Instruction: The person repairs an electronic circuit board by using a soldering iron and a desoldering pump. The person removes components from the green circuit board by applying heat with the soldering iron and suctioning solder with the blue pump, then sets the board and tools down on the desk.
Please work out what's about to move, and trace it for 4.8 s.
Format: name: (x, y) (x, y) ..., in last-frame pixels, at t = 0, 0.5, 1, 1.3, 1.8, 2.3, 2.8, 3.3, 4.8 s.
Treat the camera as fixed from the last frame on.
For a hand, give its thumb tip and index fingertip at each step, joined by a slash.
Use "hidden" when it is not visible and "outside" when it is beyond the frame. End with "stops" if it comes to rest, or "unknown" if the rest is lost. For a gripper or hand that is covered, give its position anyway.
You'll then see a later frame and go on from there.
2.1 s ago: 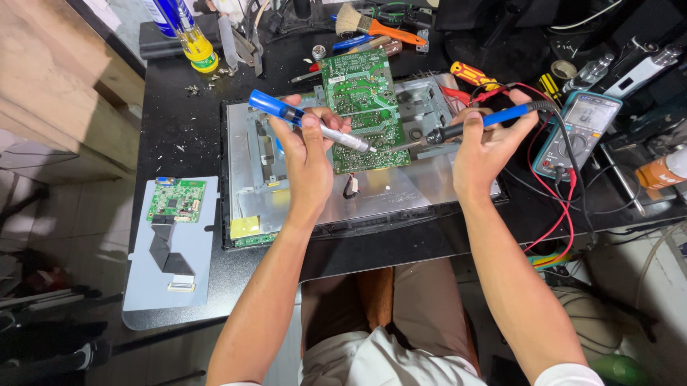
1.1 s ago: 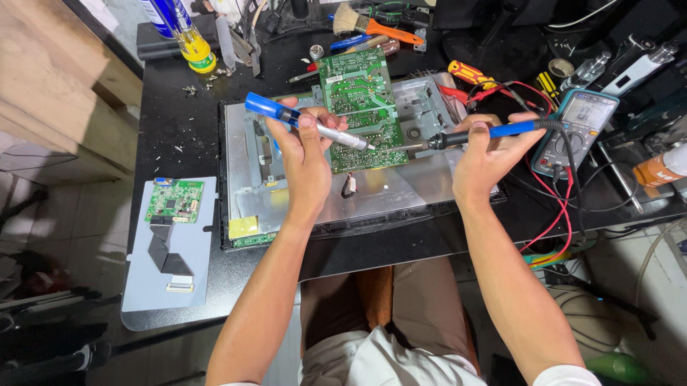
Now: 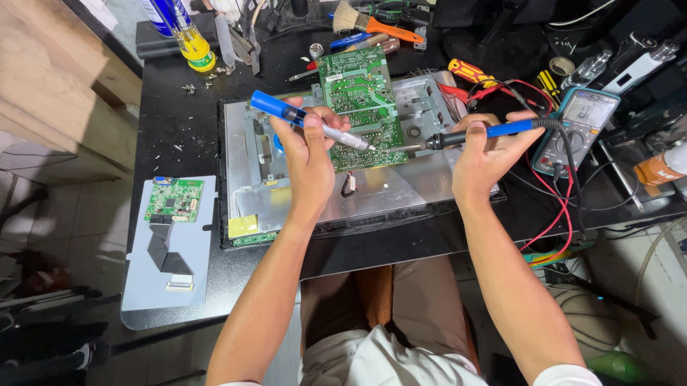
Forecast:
blue and silver desoldering pump: (312, 122) (312, 123) (312, 123) (311, 124) (321, 126) (321, 127) (321, 126) (321, 127) (345, 133)
blue-handled soldering iron: (463, 136) (463, 137) (464, 136) (468, 136) (475, 133) (475, 135) (475, 138) stops
left hand: (311, 114)/(302, 99) (311, 115)/(302, 100) (310, 116)/(302, 100) (309, 117)/(301, 101) (320, 118)/(309, 102) (319, 120)/(308, 105) (319, 120)/(308, 105) (318, 121)/(307, 105) (360, 132)/(343, 114)
right hand: (475, 122)/(506, 117) (474, 122)/(506, 117) (475, 123)/(507, 116) (480, 124)/(511, 117) (488, 122)/(517, 110) (489, 124)/(514, 114) (488, 128)/(517, 121) stops

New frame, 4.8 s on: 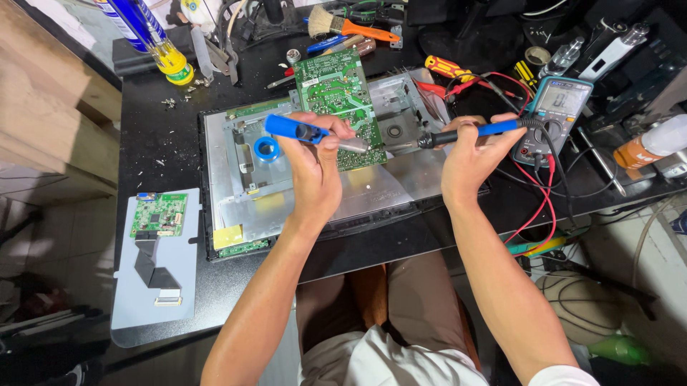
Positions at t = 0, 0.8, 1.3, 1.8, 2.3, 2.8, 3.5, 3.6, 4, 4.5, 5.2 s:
blue and silver desoldering pump: (320, 136) (343, 142) (338, 134) (165, 119) (114, 136) (132, 125) (265, 145) (280, 149) (280, 143) (275, 137) (272, 136)
blue-handled soldering iron: (455, 135) (455, 134) (459, 133) (467, 89) (416, 62) (419, 68) (388, 80) (387, 78) (408, 72) (426, 76) (430, 79)
large green and brown circuit board: (339, 109) (339, 109) (339, 109) (339, 109) (339, 109) (339, 109) (338, 113) (340, 112) (335, 90) (337, 85) (337, 84)
left hand: (334, 135)/(316, 118) (366, 148)/(347, 131) (360, 131)/(344, 117) (93, 128)/(160, 109) (73, 130)/(107, 126) (140, 110)/(137, 107) (285, 127)/(279, 115) (304, 133)/(294, 126) (307, 133)/(291, 112) (307, 128)/(287, 100) (304, 126)/(282, 96)
right hand: (467, 125)/(494, 117) (468, 126)/(495, 116) (472, 121)/(499, 114) (478, 79)/(477, 79) (426, 47)/(422, 48) (404, 61)/(406, 53) (370, 107)/(375, 79) (368, 108)/(373, 80) (370, 99)/(395, 69) (377, 99)/(413, 79) (379, 98)/(420, 75)

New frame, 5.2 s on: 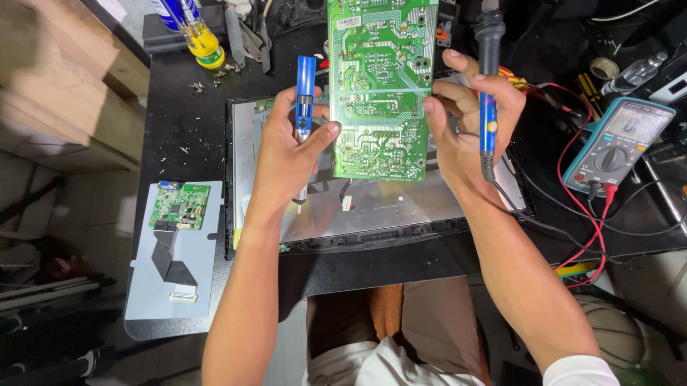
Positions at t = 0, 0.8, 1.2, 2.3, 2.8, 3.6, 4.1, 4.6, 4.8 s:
blue and silver desoldering pump: (303, 134) (303, 134) (313, 145) (283, 128) (271, 94) (316, 95) (303, 94) (308, 98) (311, 98)
blue-handled soldering iron: (488, 86) (488, 87) (456, 74) (502, 86) (498, 106) (498, 135) (498, 137) stops
large green and brown circuit board: (381, 84) (380, 84) (376, 95) (374, 114) stops
left hand: (339, 126)/(317, 92) (339, 126)/(318, 93) (347, 138)/(328, 108) (276, 91)/(295, 105) (240, 82)/(258, 55) (269, 71)/(307, 69) (260, 74)/(295, 70) (267, 76)/(300, 74) (274, 78)/(304, 75)
right hand: (425, 102)/(478, 81) (425, 102)/(476, 87) (419, 96)/(447, 69) (515, 78)/(492, 80) (504, 88)/(496, 95) (507, 113)/(523, 124) (505, 116)/(522, 125) (505, 121)/(525, 125) (506, 124)/(526, 127)

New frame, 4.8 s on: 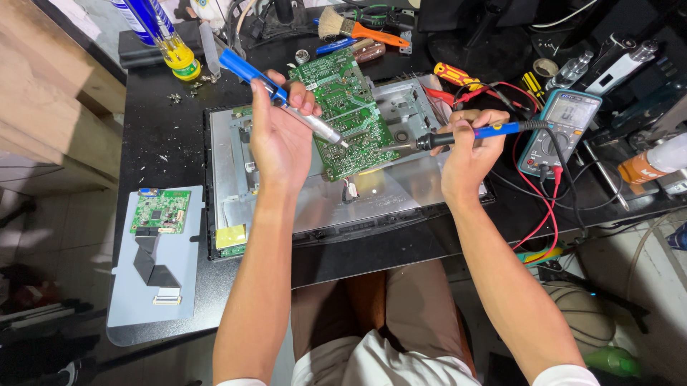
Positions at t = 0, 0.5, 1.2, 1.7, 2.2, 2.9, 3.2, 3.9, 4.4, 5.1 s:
blue and silver desoldering pump: (286, 102) (289, 103) (293, 104) (295, 105) (297, 105) (303, 108) (291, 112) (298, 115) (309, 116) (365, 120)

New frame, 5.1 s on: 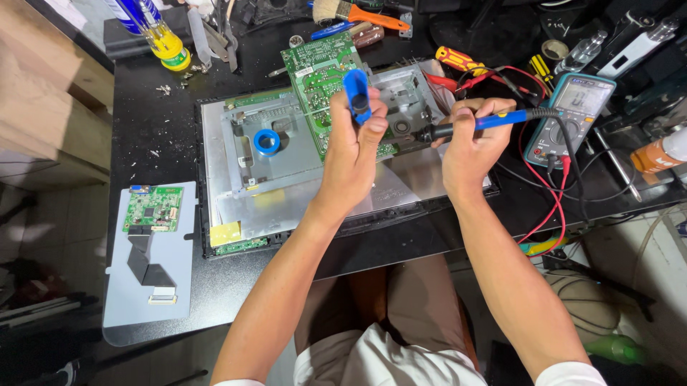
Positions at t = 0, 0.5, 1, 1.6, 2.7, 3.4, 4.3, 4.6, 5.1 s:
blue and silver desoldering pump: (363, 112) (272, 93) (107, 123) (79, 137) (274, 134) (270, 131) (203, 148) (212, 157) (212, 157)
blue-handled soldering iron: (455, 128) (464, 124) (468, 109) (463, 71) (387, 101) (387, 99) (402, 90) (404, 86) (364, 70)
large green and brown circuit board: (336, 101) (336, 101) (336, 101) (336, 101) (339, 110) (342, 110) (343, 108) (339, 110) (304, 98)
left hand: (380, 116)/(371, 95) (214, 92)/(268, 74) (2, 138)/(102, 119) (67, 126)/(91, 123) (317, 137)/(286, 122) (309, 124)/(283, 118) (222, 135)/(191, 127) (270, 102)/(249, 92) (314, 92)/(264, 76)
right hand: (463, 110)/(481, 112) (472, 104)/(487, 113) (481, 90)/(491, 95) (469, 55)/(478, 56) (371, 153)/(373, 119) (374, 154)/(382, 123) (380, 129)/(395, 111) (378, 124)/(395, 110) (345, 118)/(356, 105)

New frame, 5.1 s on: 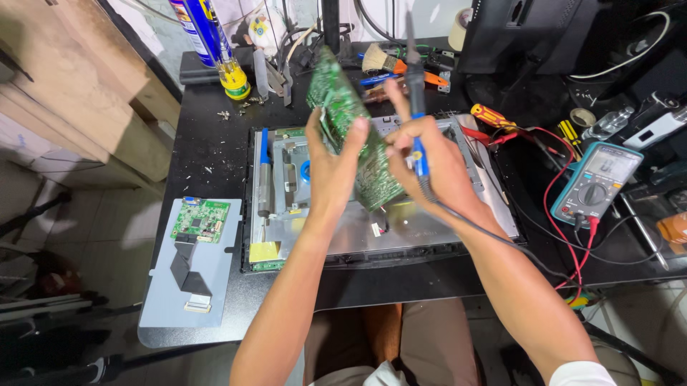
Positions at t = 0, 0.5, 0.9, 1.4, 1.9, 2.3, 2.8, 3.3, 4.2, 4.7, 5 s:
blue-handled soldering iron: (416, 113) (374, 125) (356, 144) (364, 140) (359, 143) (360, 142) (369, 136) (370, 137) (493, 102) (481, 97) (501, 93)
large green and brown circuit board: (353, 131) (313, 135) (316, 136) (316, 134) (314, 135) (318, 133) (321, 134) (322, 137) (316, 144) (318, 146) (312, 141)
left hand: (365, 126)/(318, 108) (271, 120)/(318, 109) (290, 118)/(326, 115) (292, 117)/(326, 116) (291, 119)/(324, 120) (296, 118)/(329, 123) (296, 117)/(327, 120) (299, 120)/(325, 119) (270, 124)/(327, 105) (282, 119)/(343, 102) (278, 122)/(336, 100)
right hand: (392, 151)/(407, 141) (338, 178)/(366, 152) (325, 195)/(353, 172) (332, 188)/(362, 168) (329, 210)/(356, 175) (329, 213)/(357, 173) (335, 192)/(363, 166) (340, 187)/(370, 164) (467, 121)/(475, 108) (467, 137)/(462, 122) (477, 129)/(479, 117)

